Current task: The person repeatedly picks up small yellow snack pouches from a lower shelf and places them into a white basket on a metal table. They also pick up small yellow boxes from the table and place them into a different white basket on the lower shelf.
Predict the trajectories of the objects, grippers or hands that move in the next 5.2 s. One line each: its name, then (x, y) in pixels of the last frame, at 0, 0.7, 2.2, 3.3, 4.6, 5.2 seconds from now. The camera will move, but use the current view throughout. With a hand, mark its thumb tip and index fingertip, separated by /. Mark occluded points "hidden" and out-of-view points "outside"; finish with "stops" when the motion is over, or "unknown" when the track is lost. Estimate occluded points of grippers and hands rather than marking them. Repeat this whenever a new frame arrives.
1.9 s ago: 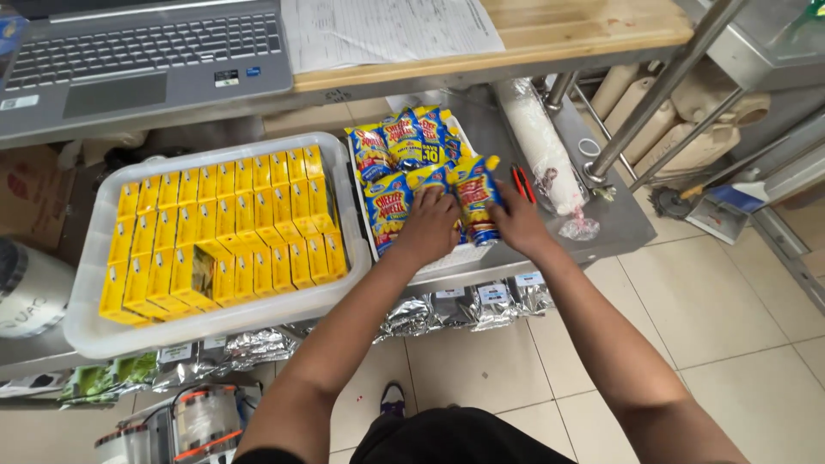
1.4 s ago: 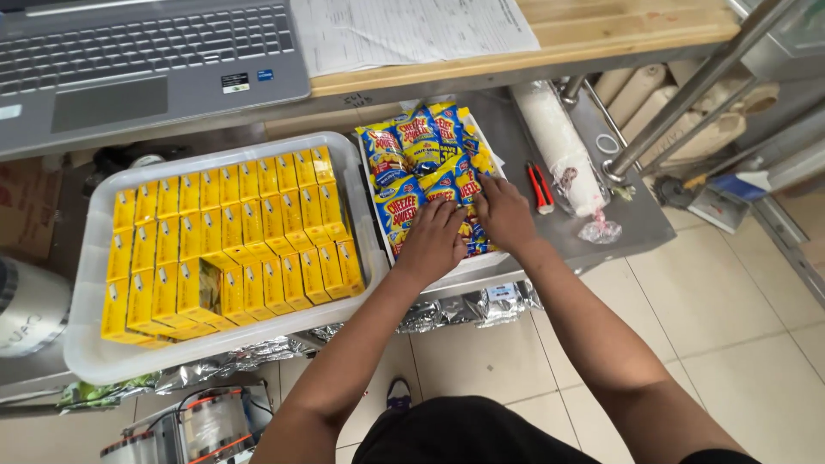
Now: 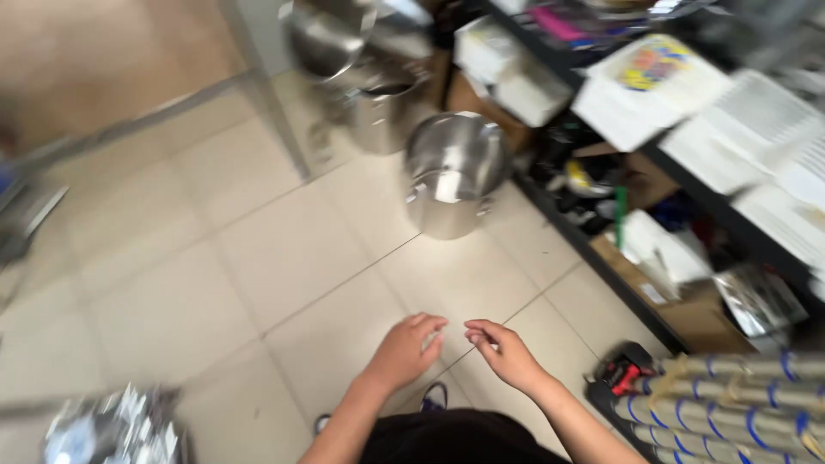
bunch of yellow and blue Cheeze Squeeze pouches: (652, 64) (652, 64) (659, 81) (555, 161) (510, 423) outside
left hand: (440, 339)/(444, 325) (606, 206)/(609, 204) (637, 91)/(633, 88) (605, 143)/(580, 139) (573, 429)/(553, 451) outside
right hand: (475, 339)/(467, 326) (604, 230)/(599, 224) (694, 54)/(696, 52) (611, 104)/(598, 101) (557, 414)/(522, 422) outside

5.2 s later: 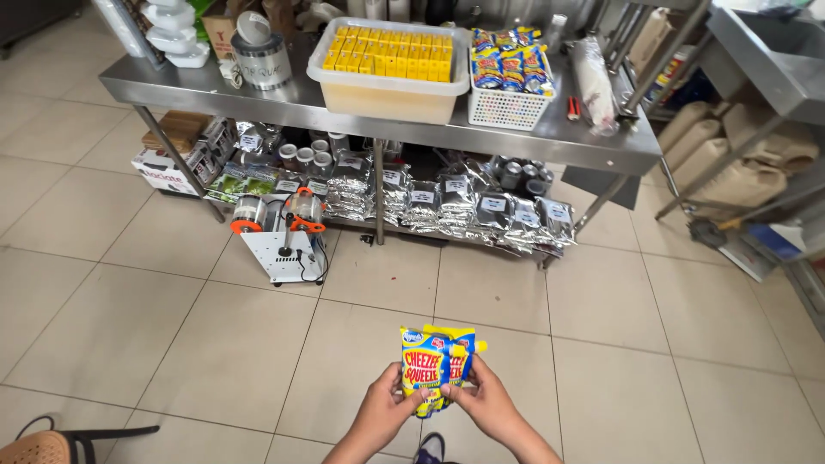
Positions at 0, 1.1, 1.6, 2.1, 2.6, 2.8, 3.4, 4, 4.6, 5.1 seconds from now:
bunch of yellow and blue Cheeze Squeeze pouches: (436, 367) (421, 199) (460, 153) (489, 75) (499, 40) (499, 46) (490, 45) stops
small yellow box: hidden (360, 39) (360, 39) (360, 39) (360, 39) (360, 39) (360, 39) (360, 39) (360, 39) (334, 55)
left hand: (426, 390)/(421, 372) (404, 215)/(410, 204) (441, 169)/(437, 152) (474, 93)/(465, 73) (498, 44)/(494, 34) (496, 53)/(492, 49) (478, 73)/(479, 59) (399, 128)/(402, 123) (335, 67)/(330, 56) (335, 71)/(335, 63)
right hand: (445, 386)/(449, 354) (426, 211)/(444, 195) (465, 164)/(482, 151) (496, 89)/(519, 71) (506, 48)/(516, 37) (506, 48)/(513, 42) (491, 85)/(493, 73) (419, 132)/(417, 125) (351, 63)/(347, 53) (344, 76)/(349, 72)

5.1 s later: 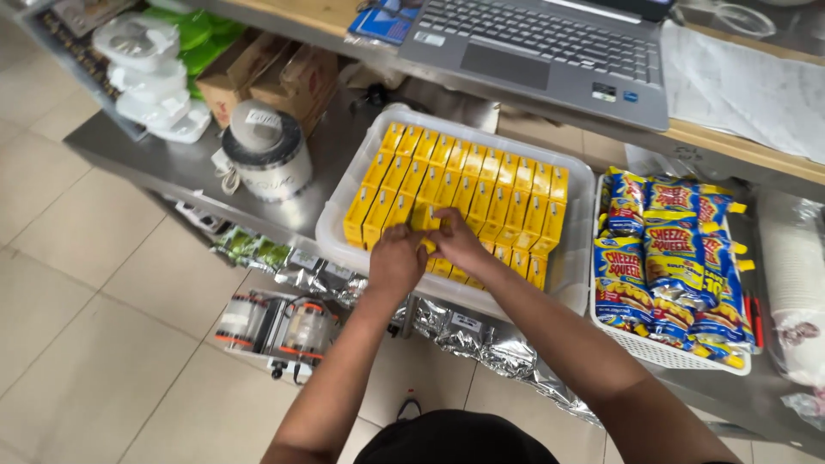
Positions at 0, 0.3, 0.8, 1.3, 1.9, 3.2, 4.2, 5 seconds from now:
small yellow box: (423, 223) (423, 216) (571, 246) outside outside hidden hidden hidden
left hand: (422, 250)/(423, 235) (425, 249)/(429, 231) (540, 282)/(548, 248) outside outside unknown
right hand: (430, 233)/(435, 216) (435, 235)/(442, 213) (547, 275)/(573, 241) outside outside unknown

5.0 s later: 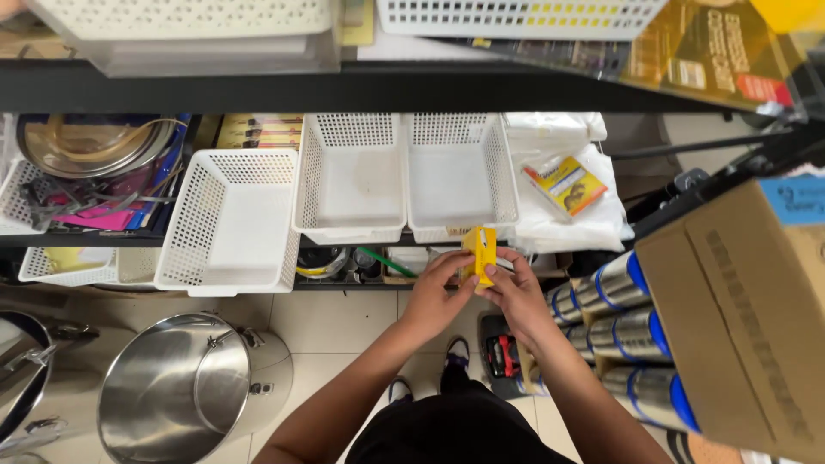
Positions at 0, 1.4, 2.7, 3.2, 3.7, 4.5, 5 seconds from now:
small yellow box: (481, 255) (424, 191) (413, 162) stops
white perforated basket with label: (459, 175) (459, 219) (451, 185) stops
left hand: (473, 279)/(474, 256) (407, 275)/(406, 245) (523, 311)/(528, 295) outside outside unknown
right hand: (492, 267)/(491, 250) (427, 191)/(431, 190) (567, 387)/(563, 376) outside outside unknown

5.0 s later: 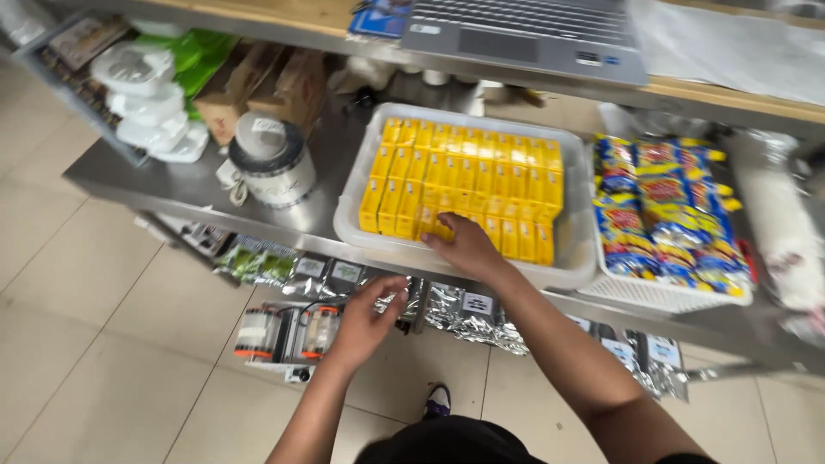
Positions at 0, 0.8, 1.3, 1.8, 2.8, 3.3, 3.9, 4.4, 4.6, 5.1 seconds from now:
small yellow box: (409, 210) (436, 202) (523, 272) outside outside outside hidden hidden hidden hidden
left hand: (403, 297)/(402, 280) (407, 252)/(408, 238) (511, 287)/(508, 258) outside outside outside unknown
right hand: (424, 239)/(440, 220) (430, 217)/(447, 218) (506, 304)/(533, 272) outside outside outside unknown

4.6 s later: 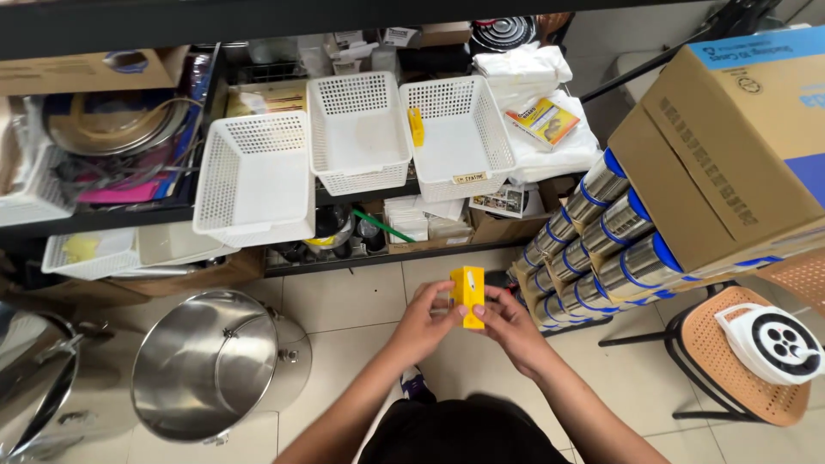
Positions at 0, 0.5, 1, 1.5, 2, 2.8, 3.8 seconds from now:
small yellow box: (469, 298) (477, 232) (462, 169) (417, 153) (425, 127) hidden hidden
white perforated basket with label: (455, 137) (455, 137) (440, 158) (445, 170) (455, 154) hidden hidden
left hand: (463, 310)/(454, 287) (439, 217)/(435, 205) (416, 211)/(416, 208) (417, 220)/(421, 217) (437, 213)/(437, 197) outside outside
right hand: (480, 308)/(475, 292) (489, 244)/(487, 234) (470, 178)/(471, 173) (417, 153)/(418, 155) (456, 172)/(453, 168) outside outside

